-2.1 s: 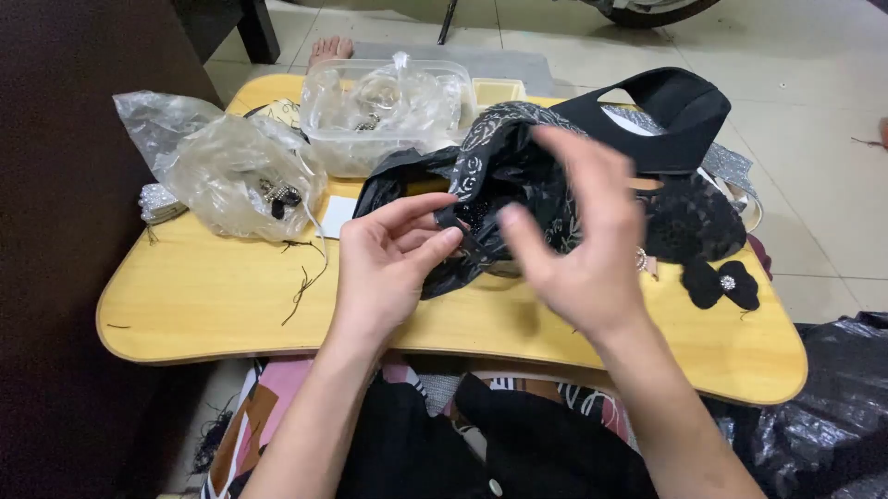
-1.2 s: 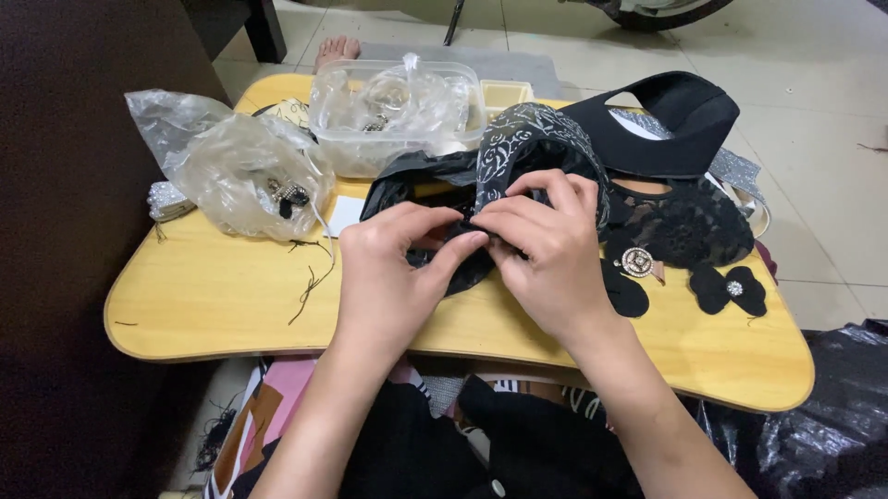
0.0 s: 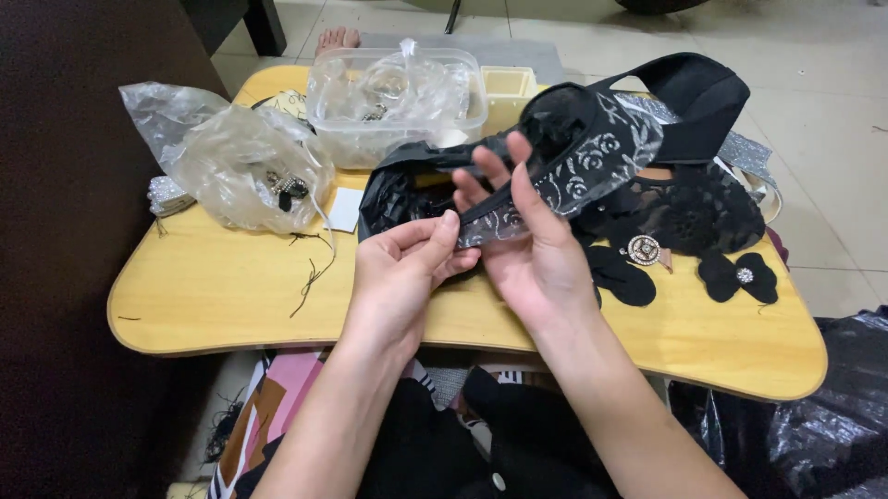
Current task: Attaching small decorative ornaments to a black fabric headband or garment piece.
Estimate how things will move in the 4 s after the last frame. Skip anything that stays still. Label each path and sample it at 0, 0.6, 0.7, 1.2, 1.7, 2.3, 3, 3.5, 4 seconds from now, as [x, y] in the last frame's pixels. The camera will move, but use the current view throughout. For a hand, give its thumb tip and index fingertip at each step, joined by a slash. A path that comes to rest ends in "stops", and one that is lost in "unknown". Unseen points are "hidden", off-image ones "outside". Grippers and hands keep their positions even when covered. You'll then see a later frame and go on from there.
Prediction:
black mesh fabric piece with silver floral pattern: [576, 169] [592, 172] [584, 177] [560, 198] [545, 203] [534, 209] [540, 205] [526, 222] [500, 243]
left hand: [449, 221]/[463, 231] [424, 226]/[427, 234] [417, 219]/[417, 230] [400, 216]/[396, 218] [389, 215]/[387, 217] [373, 221]/[371, 222] [375, 240]/[364, 241] [528, 188]/[515, 178] [500, 195]/[494, 186]
right hand: [525, 177]/[513, 139] [552, 164]/[545, 136] [566, 158]/[551, 155] [574, 164]/[566, 166] [574, 174]/[578, 180] [554, 189]/[564, 183] [551, 183]/[562, 171] [501, 211]/[511, 196] [527, 195]/[533, 178]

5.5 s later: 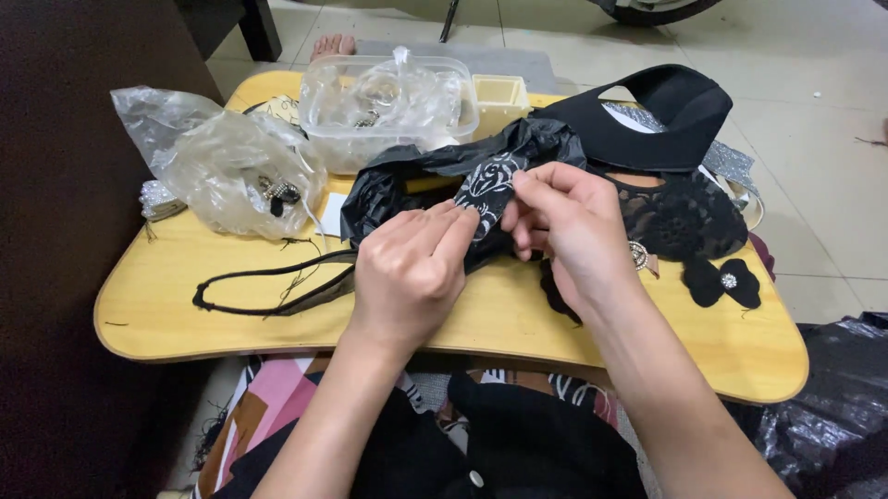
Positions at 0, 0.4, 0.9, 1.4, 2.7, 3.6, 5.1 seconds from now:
black mesh fabric piece with silver floral pattern: [451, 229] [426, 223] [460, 230] [470, 228] [478, 256] [385, 224] [461, 307]
black plastic bag: [458, 187] [458, 187] [458, 187] [476, 185] [473, 182] [478, 200] [468, 184]
left hand: [447, 214]/[479, 213] [413, 207]/[439, 198] [451, 224]/[481, 223] [463, 220]/[496, 219] [477, 226]/[479, 217] [380, 207]/[395, 193] [518, 214]/[510, 218]
right hand: [518, 171]/[512, 192] [474, 281]/[484, 299] [502, 186]/[520, 253] [581, 172]/[560, 224] [540, 223]/[530, 200] [563, 200]/[569, 225] [523, 182]/[512, 237]

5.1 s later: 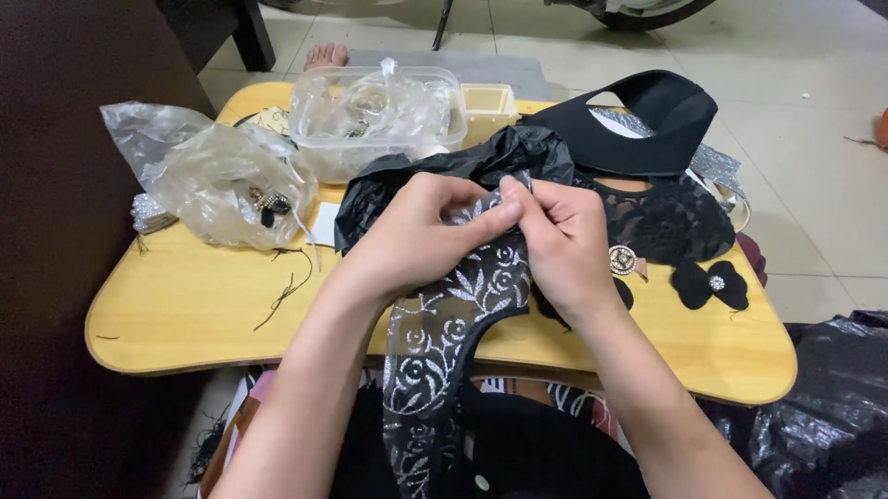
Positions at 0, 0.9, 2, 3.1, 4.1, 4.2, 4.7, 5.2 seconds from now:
black mesh fabric piece with silver floral pattern: [451, 308] [431, 314] stops
round rhinestone ornament: [622, 259] [626, 252] [544, 210] [481, 218] [473, 224] [472, 224] [471, 225] [467, 241]
left hand: [507, 214]/[499, 219] [462, 217]/[465, 217] [460, 217]/[462, 219] [470, 222]/[475, 209] [443, 211]/[447, 220] [443, 207]/[449, 219] [455, 227]/[448, 206] [454, 246]/[439, 220]
right hand: [511, 182]/[500, 237] [616, 256]/[629, 227] [536, 210]/[546, 192] [487, 209]/[488, 204] [472, 222]/[482, 204] [473, 222]/[485, 204] [480, 201]/[485, 181] [481, 218]/[483, 201]

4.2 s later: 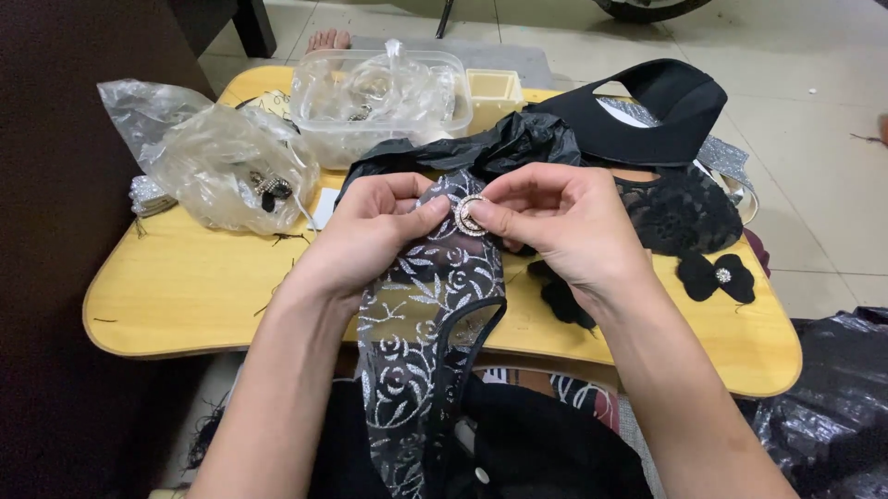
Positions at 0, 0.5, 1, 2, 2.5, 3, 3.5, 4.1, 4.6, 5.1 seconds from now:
black mesh fabric piece with silver floral pattern: [427, 305] [426, 305] [431, 306] [446, 285] [439, 289] [440, 291] [441, 292] [442, 279] [440, 279] [435, 284]
round rhinestone ornament: [473, 215] [471, 215] [467, 233] [468, 216] [461, 219] [460, 227] [462, 227] [450, 226] [444, 234] [441, 236]
left hand: [443, 197]/[449, 211] [455, 218]/[448, 196] [454, 237]/[439, 212] [461, 236]/[433, 184] [447, 243]/[429, 189] [448, 250]/[429, 198] [454, 251]/[434, 201] [436, 224]/[427, 217] [431, 232]/[425, 225] [427, 236]/[428, 233]
right hand: [474, 213]/[486, 195] [481, 192]/[486, 172] [482, 209]/[484, 192] [473, 213]/[491, 188] [465, 222]/[485, 191] [464, 225]/[480, 190] [466, 226]/[480, 188] [493, 192]/[486, 189] [492, 202]/[506, 200] [479, 200]/[497, 151]

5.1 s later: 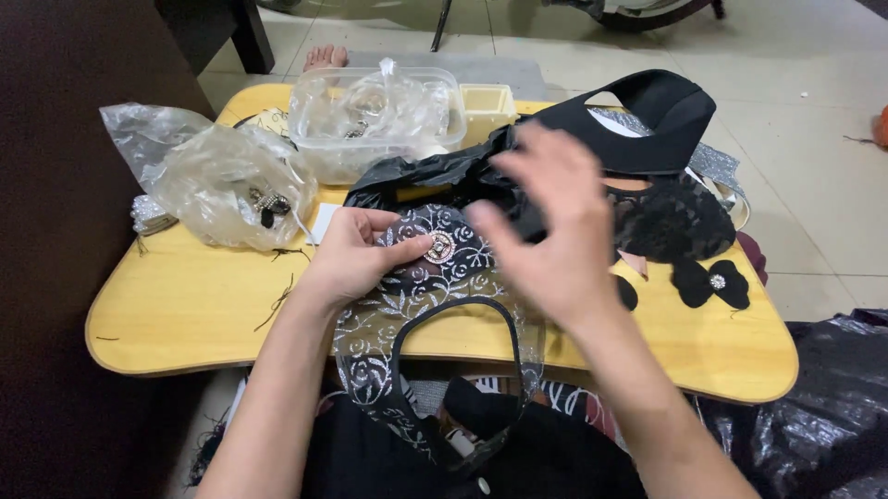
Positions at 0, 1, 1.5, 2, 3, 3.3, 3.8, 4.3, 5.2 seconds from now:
black mesh fabric piece with silver floral pattern: [433, 294] [431, 297] [433, 296] [437, 293] [435, 298] [436, 301] [427, 297] [444, 303] [449, 304]
round rhinestone ornament: [438, 247] [435, 245] [435, 243] [434, 245] [434, 249] [436, 251] [441, 241] [457, 229] [474, 240]
left hand: [425, 247]/[426, 243] [421, 241]/[417, 235] [422, 242]/[417, 236] [424, 245]/[418, 238] [422, 246]/[417, 241] [423, 247]/[416, 244] [429, 240]/[424, 234] [439, 235]/[439, 227] [433, 233]/[436, 234]
right hand: [474, 212]/[491, 165] [450, 243]/[454, 248] [476, 216]/[479, 232] [508, 203]/[503, 229] [559, 195]/[540, 228] [551, 203]/[568, 196] [465, 240]/[470, 228] [448, 249]/[471, 212] [457, 246]/[465, 223]

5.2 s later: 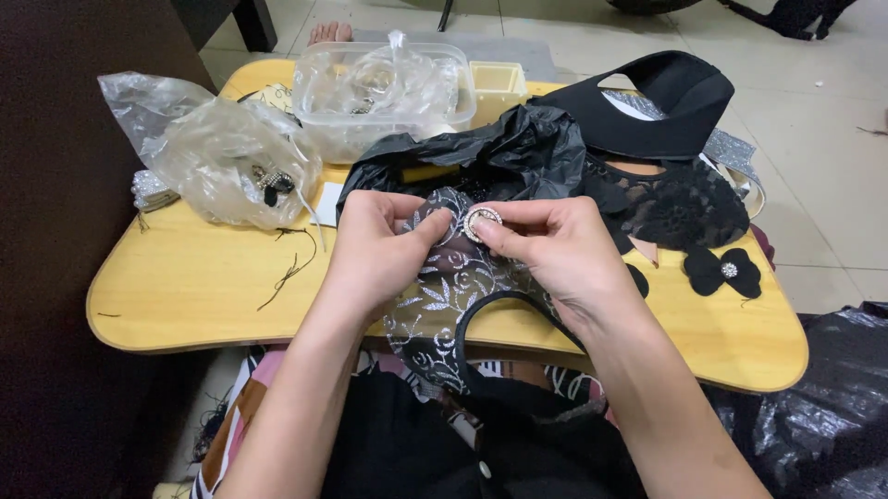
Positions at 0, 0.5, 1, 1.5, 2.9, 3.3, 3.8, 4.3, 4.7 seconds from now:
round rhinestone ornament: [483, 225] [482, 227] [477, 228] [475, 227] [471, 228] [462, 229] [466, 232] [464, 230] [461, 226]
right hand: [465, 231]/[474, 208] [467, 233]/[474, 205] [467, 235]/[472, 207] [468, 235]/[472, 205] [465, 235]/[475, 212] [457, 236]/[461, 222] [461, 233]/[466, 229] [459, 233]/[461, 228] [457, 232]/[457, 231]

